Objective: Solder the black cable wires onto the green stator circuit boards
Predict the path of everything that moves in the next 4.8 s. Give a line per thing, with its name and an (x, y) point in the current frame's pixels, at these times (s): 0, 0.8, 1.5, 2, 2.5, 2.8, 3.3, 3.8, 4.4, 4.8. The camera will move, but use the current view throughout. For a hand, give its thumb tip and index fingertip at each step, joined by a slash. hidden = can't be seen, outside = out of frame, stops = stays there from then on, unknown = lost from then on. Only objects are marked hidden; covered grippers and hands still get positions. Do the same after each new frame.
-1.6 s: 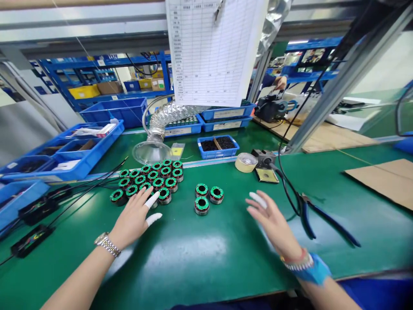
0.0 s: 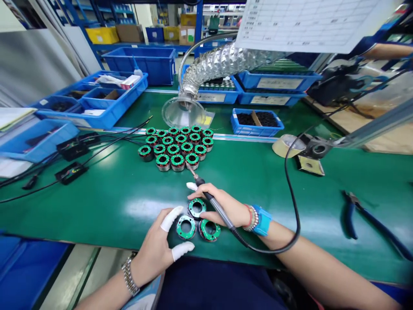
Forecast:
soldering iron: (214, 203) (219, 195) (236, 213) (239, 222) (229, 206) (200, 189) (209, 188) (211, 185) (220, 192) (221, 193)
green stator with circuit board: (187, 227) (185, 188) (197, 193) stops
green stator with circuit board: (209, 229) (208, 228) (208, 228) (208, 232) (196, 240) stops
black cable with controller box: (88, 139) (88, 139) (88, 139) (88, 139) (88, 139) (88, 139) (87, 142) (73, 148) (81, 162) (87, 171)
black cable with controller box: (72, 149) (72, 149) (72, 149) (72, 149) (72, 149) (72, 149) (73, 152) (74, 165) (75, 185) (75, 185)
black cable with controller box: (71, 173) (71, 173) (71, 173) (71, 173) (71, 173) (71, 173) (74, 177) (64, 187) (47, 205) (47, 205)
left hand: (189, 240)/(183, 209) (187, 193)/(187, 176) (184, 189)/(186, 181) (197, 241)/(211, 235) (178, 228)/(193, 222) (139, 179)/(142, 171) (120, 140)/(115, 135) (89, 145)/(94, 145) (98, 163)/(110, 163) (131, 184)/(137, 174)
right hand: (201, 217)/(194, 196) (204, 209)/(203, 191) (224, 225)/(222, 209) (222, 233)/(221, 212) (211, 215)/(212, 198) (192, 197)/(189, 179) (201, 208)/(201, 190) (202, 199)/(204, 183) (207, 201)/(211, 184) (207, 204)/(211, 185)

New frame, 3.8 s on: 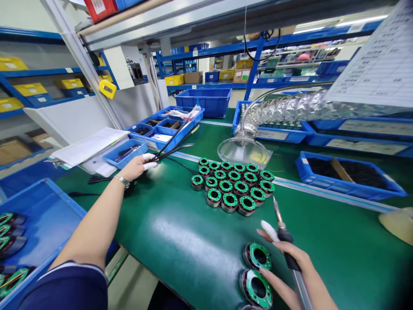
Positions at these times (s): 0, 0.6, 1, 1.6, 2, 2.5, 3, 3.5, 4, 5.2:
soldering iron: (290, 257) (308, 273) (309, 273) (315, 275) (302, 268) (306, 268) (308, 273) outside outside outside
black cable with controller box: (147, 164) (150, 176) (152, 185) (152, 185) (155, 183) (163, 185) (165, 187) (169, 187) stops
black cable with controller box: (142, 175) (140, 192) stops
black cable with controller box: (131, 191) (121, 203) stops
left hand: (159, 165)/(161, 164) (165, 183)/(170, 184) (184, 210)/(189, 200) (185, 222)/(189, 219) (242, 196)/(242, 197) (256, 242)/(253, 242) (261, 245)/(261, 244) (266, 248)/(263, 251) stops
right hand: (266, 265)/(272, 243) (275, 271)/(285, 252) (275, 277)/(286, 254) (278, 269)/(289, 249) (274, 265)/(277, 241) (270, 253)/(278, 239) (271, 248)/(276, 238) (360, 307)/(348, 285) (337, 299)/(326, 290) (338, 309)/(324, 294)

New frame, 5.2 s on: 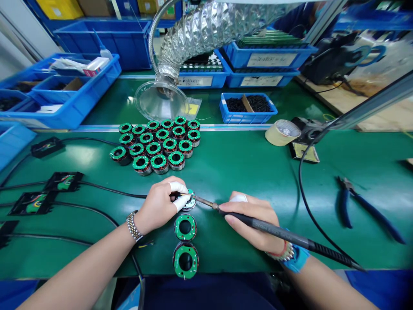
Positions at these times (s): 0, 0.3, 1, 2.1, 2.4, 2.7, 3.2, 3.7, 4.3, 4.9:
soldering iron: (261, 226) (264, 226) (269, 225) (268, 219) (270, 219) (269, 218) (266, 218) (265, 230) (230, 215) (207, 203)
right hand: (229, 216)/(220, 211) (231, 217)/(221, 212) (238, 210)/(229, 205) (235, 210)/(228, 206) (235, 209)/(229, 206) (234, 210)/(227, 208) (230, 211)/(224, 211) (230, 220)/(221, 216) (203, 210)/(202, 195) (187, 209)/(187, 188)

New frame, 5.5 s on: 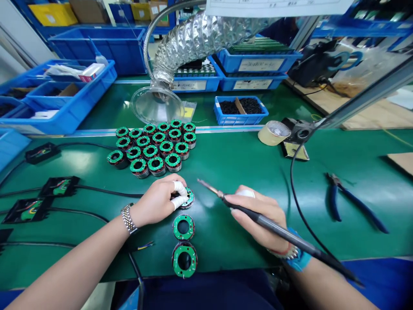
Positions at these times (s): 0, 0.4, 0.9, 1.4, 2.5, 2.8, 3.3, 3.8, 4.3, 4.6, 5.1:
soldering iron: (265, 223) (259, 220) (257, 220) (264, 221) (208, 234) (208, 229) (214, 227) (221, 219) (216, 221) stops
green stator with circuit board: (183, 227) (183, 227) (183, 227) (183, 227) (182, 231) (184, 221) (188, 216) stops
black cable with controller box: (28, 210) (28, 210) (28, 210) (28, 210) (17, 218) (12, 220) (16, 217) (27, 224) (33, 223) stops
left hand: (186, 198)/(184, 202) (187, 197)/(185, 201) (186, 198)/(184, 202) (185, 197)/(185, 201) (135, 276)/(145, 253) (134, 232)/(135, 232) (153, 246)/(151, 248) (180, 212)/(186, 209) (183, 218)/(190, 216) (182, 214)/(189, 215) (184, 218)/(190, 213)
right hand: (234, 211)/(225, 202) (228, 214)/(218, 210) (227, 214)/(217, 210) (237, 213)/(225, 209) (188, 240)/(182, 220) (189, 229)/(185, 212) (193, 223)/(191, 206) (195, 213)/(198, 198) (194, 216)/(190, 203) (194, 217)/(194, 202) (192, 219)/(194, 204)

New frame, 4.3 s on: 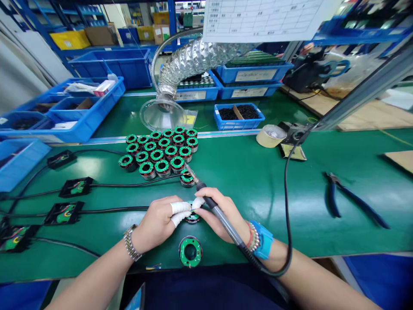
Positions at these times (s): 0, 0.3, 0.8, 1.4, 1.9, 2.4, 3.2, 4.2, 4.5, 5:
soldering iron: (218, 214) (220, 213) (220, 213) (222, 214) (270, 239) (266, 236) (272, 241) (217, 220) stops
black cable with controller box: (64, 213) (65, 213) (66, 213) (71, 212) (75, 210) (77, 208) (77, 208) (78, 209) (75, 210) (75, 210)
left hand: (188, 213)/(194, 212) (187, 209)/(193, 211) (189, 212)/(194, 208) (189, 210)/(192, 210) (193, 208)/(192, 211) (193, 208)/(192, 211) (193, 207)/(192, 211) (193, 202)/(190, 206) (192, 202)/(194, 202) (190, 208)/(191, 205)
right hand: (198, 211)/(195, 198) (198, 211)/(197, 196) (197, 213)/(197, 198) (198, 210)/(198, 197) (243, 229)/(235, 219) (235, 227)/(226, 222) (240, 230)/(229, 226) (196, 220)/(197, 198) stops

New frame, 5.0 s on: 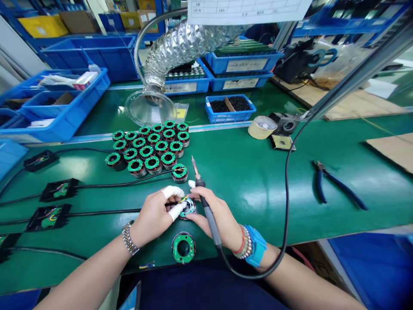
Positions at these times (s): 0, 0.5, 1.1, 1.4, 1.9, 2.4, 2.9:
soldering iron: (209, 214) (256, 231) (261, 227) (262, 229) (219, 222) (205, 211) (258, 236)
left hand: (182, 204)/(183, 202) (186, 207)/(188, 210) (186, 207)/(186, 211) (187, 207)/(186, 211) (185, 207)/(187, 210) (185, 206)/(186, 212) (182, 208)/(184, 215)
right hand: (188, 216)/(190, 193) (227, 219)/(218, 207) (229, 221)/(218, 218) (229, 222)/(217, 219) (196, 218)/(195, 201) (188, 217)/(184, 195) (229, 225)/(221, 212)

